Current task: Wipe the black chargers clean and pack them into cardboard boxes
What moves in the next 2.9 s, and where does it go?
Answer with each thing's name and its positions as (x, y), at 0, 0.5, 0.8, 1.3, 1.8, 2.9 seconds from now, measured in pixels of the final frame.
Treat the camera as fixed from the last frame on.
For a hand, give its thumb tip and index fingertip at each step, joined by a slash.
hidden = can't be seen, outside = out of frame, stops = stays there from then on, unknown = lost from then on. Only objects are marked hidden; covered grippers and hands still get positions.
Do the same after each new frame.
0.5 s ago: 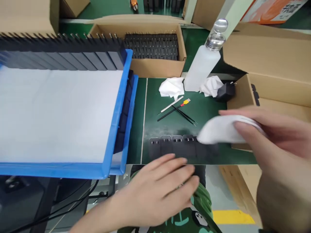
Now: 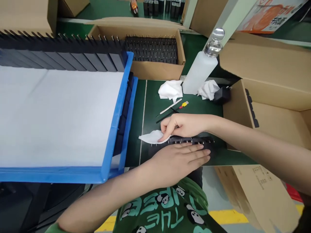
white wiping cloth: (154, 137) (191, 135) (214, 118) (238, 138) (231, 153) hidden
row of black chargers: (182, 142) (179, 144) (179, 148) stops
left hand: (193, 166)/(210, 159) (190, 166)/(209, 157) (210, 174)/(228, 163) (215, 181)/(232, 164) (167, 163)/(156, 131) (164, 160)/(148, 128)
right hand: (169, 133)/(159, 146) (202, 133)/(198, 145) (223, 115)/(213, 116) (249, 132)/(232, 143) (236, 166)/(236, 154) unknown

